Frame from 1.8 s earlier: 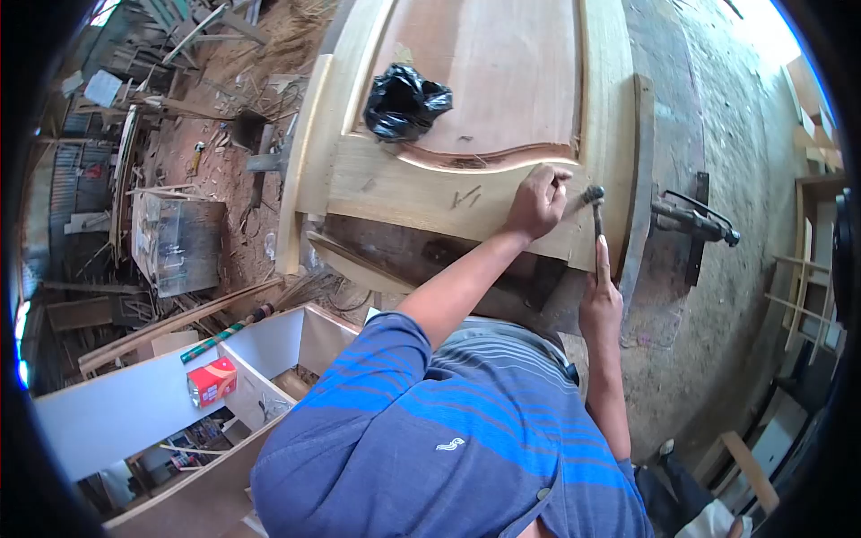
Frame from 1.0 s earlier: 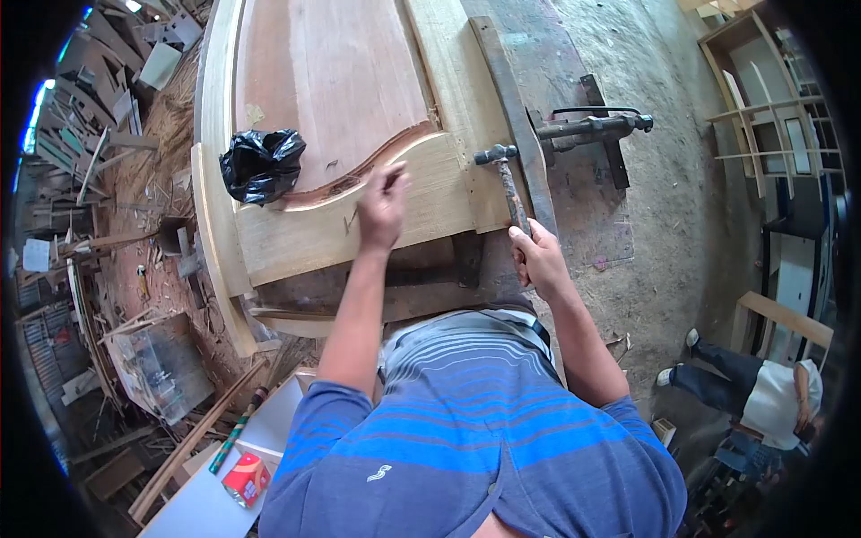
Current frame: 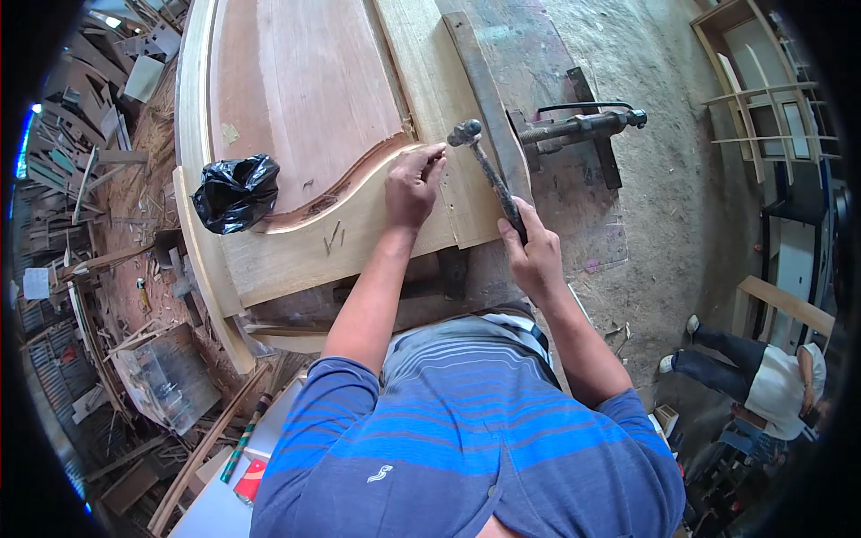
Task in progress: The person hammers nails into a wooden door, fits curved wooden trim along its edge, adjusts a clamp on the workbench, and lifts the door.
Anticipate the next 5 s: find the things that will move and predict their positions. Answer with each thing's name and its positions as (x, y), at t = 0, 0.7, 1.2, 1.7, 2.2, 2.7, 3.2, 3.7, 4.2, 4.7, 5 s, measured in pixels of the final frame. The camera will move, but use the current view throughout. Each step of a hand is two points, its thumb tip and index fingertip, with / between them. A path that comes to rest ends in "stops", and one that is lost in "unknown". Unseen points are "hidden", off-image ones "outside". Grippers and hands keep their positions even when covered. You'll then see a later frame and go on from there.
hammer: (499, 187) (488, 194) (499, 191) (505, 195) (500, 198) (494, 202) (500, 213) (495, 202) (491, 209) (511, 216) (511, 215)
thick nail used as a punch: (443, 153) (437, 155) (437, 151) (439, 154) (442, 168) (444, 168) (444, 173) (444, 166) (443, 172) (443, 178) (454, 178)
left hand: (443, 159)/(439, 145) (443, 163)/(435, 136) (443, 160)/(434, 133) (439, 161)/(436, 147) (441, 176)/(439, 161) (444, 178)/(440, 158) (445, 183)/(440, 158) (447, 182)/(440, 153) (444, 179)/(440, 152) (439, 181)/(438, 176) (449, 182)/(454, 173)
right hand: (504, 222)/(511, 197) (500, 222)/(504, 191) (504, 221)/(511, 194) (510, 230)/(517, 208) (506, 228)/(512, 205) (501, 235)/(508, 207) (507, 246)/(516, 215) (509, 235)/(513, 208) (504, 238)/(506, 212) (517, 251)/(525, 227) (515, 247)/(522, 224)

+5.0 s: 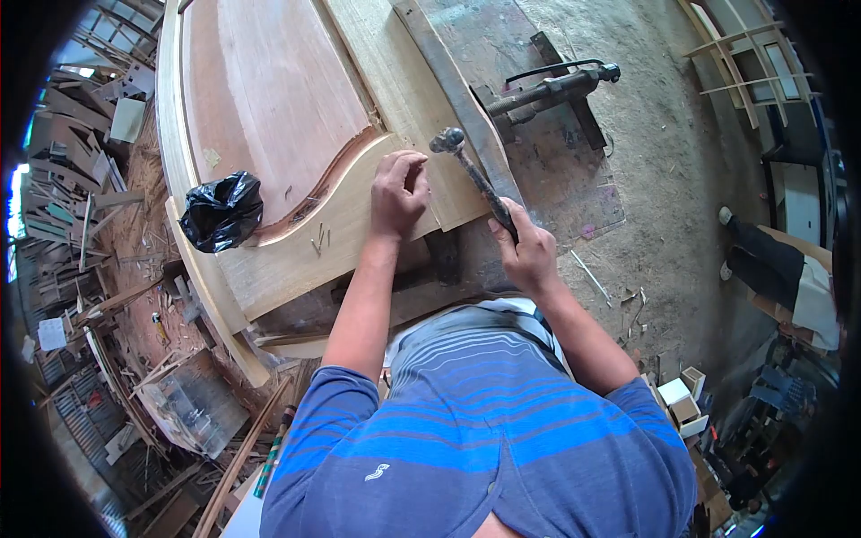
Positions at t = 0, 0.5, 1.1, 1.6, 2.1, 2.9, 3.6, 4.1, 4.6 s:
hammer: (486, 188) (485, 186) (483, 189) (479, 196) (489, 208) (480, 199) (480, 165) (414, 148) (404, 157)
thick nail used as a punch: (424, 161) (417, 155) (423, 172) (427, 172) (427, 172) (425, 172) (392, 191) (370, 205) (370, 205)
left hand: (420, 166)/(423, 156) (415, 161)/(417, 153) (420, 177)/(414, 169) (429, 179)/(419, 164) (429, 181)/(414, 156) (429, 178)/(414, 151) (389, 157)/(379, 156) (364, 215)/(354, 208) (287, 231)/(284, 225)
right hand: (495, 221)/(499, 196) (493, 221)/(498, 195) (491, 221)/(495, 195) (489, 228)/(493, 202) (491, 241)/(495, 211) (499, 234)/(499, 209) (495, 199)/(497, 168) (420, 192)/(407, 160) (310, 216)/(304, 205)

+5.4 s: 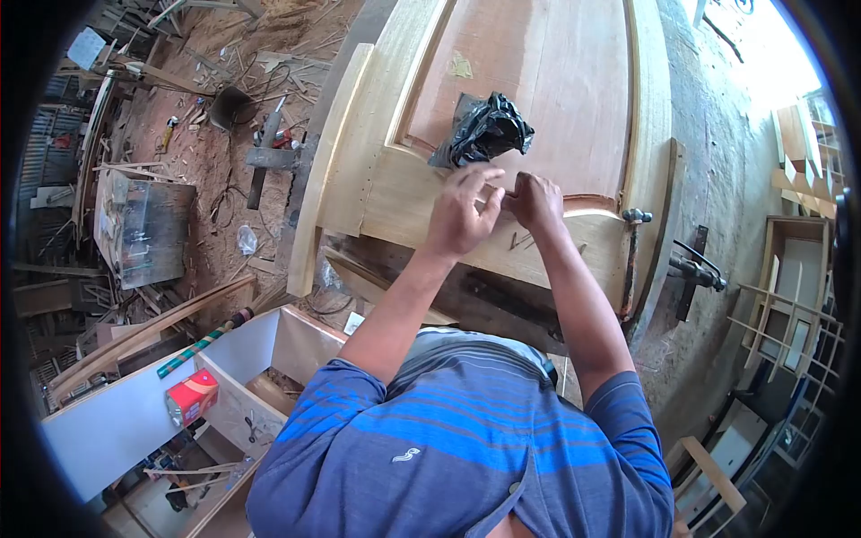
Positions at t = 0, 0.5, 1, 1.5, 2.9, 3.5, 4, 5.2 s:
black plastic bag: (483, 132) (466, 134) (461, 141) (457, 147) (456, 148) (457, 148) (458, 146) (464, 125)
left hand: (499, 191)/(498, 173) (462, 189)/(450, 152) (462, 193)/(441, 145) (455, 196)/(443, 161) (456, 194)/(443, 169) (456, 195)/(444, 169) (461, 192)/(440, 154) (455, 148)/(433, 173)
right hand: (504, 198)/(520, 192) (527, 210)/(503, 207) (529, 207)/(510, 202) (538, 204)/(518, 199) (516, 200)/(508, 196) (514, 201)/(517, 198) (514, 205)/(516, 199) (528, 174)/(533, 170)

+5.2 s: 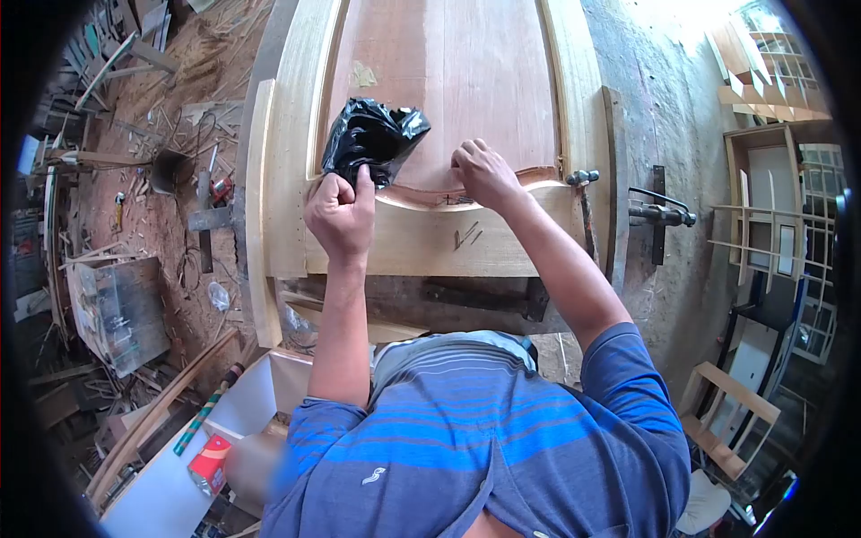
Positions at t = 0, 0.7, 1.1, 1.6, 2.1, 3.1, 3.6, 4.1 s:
black plastic bag: (371, 140) (402, 159) (383, 189) (392, 200) (395, 204) (382, 178) stops
left hand: (363, 171)/(347, 204) (342, 204)/(358, 180) (315, 200)/(327, 178) (337, 214)/(344, 194) (339, 215)/(347, 194) (332, 252)/(319, 248) (455, 267)/(454, 260) (446, 203)/(436, 199)
right hand: (454, 168)/(458, 162) (457, 164)/(453, 140) (458, 198)/(484, 178) (479, 193)/(477, 184) (480, 189)/(481, 179) (460, 236)/(470, 216) (478, 227)/(478, 220) (493, 227)/(500, 219)

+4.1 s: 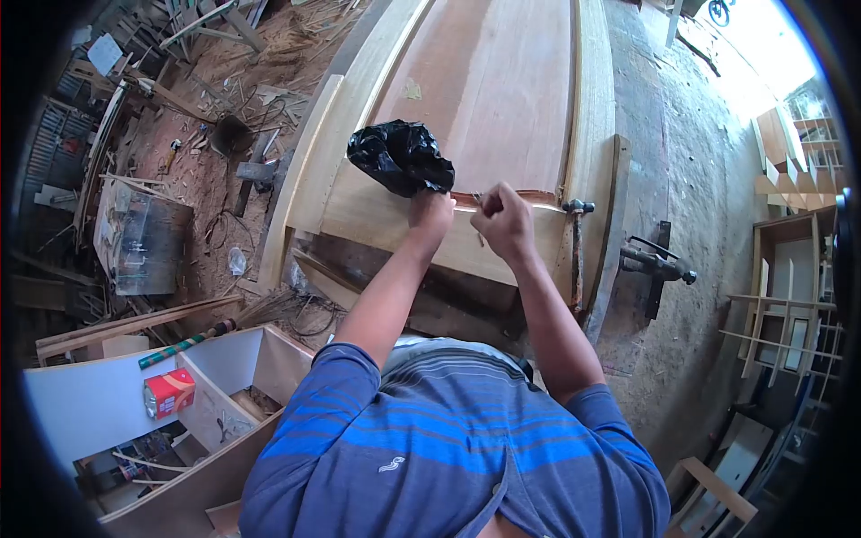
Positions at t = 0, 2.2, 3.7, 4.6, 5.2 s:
left hand: (452, 203)/(445, 199) (460, 187)/(463, 182) (462, 213)/(461, 208) (405, 161)/(405, 151) (470, 231)/(472, 222)
right hand: (478, 215)/(486, 208) (451, 168)/(453, 158) (478, 195)/(478, 198) (442, 171)/(450, 164) (520, 215)/(521, 210)

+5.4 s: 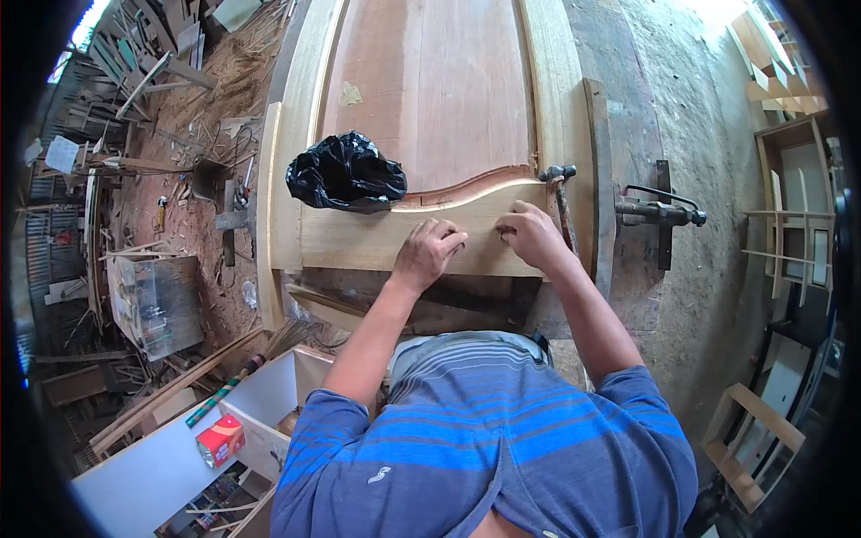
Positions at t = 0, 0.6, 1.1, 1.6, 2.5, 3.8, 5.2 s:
left hand: (460, 247)/(462, 237) (417, 230)/(411, 222) (411, 223)/(409, 218) (393, 211)/(407, 209) (356, 165)/(348, 164) (424, 194)/(426, 198) (401, 181)/(392, 182)
right hand: (504, 234)/(502, 226) (449, 192)/(446, 192) (441, 195)/(436, 194) (423, 197)/(421, 186) (432, 194)/(430, 198) (451, 176)/(446, 173) (435, 199)/(426, 200)

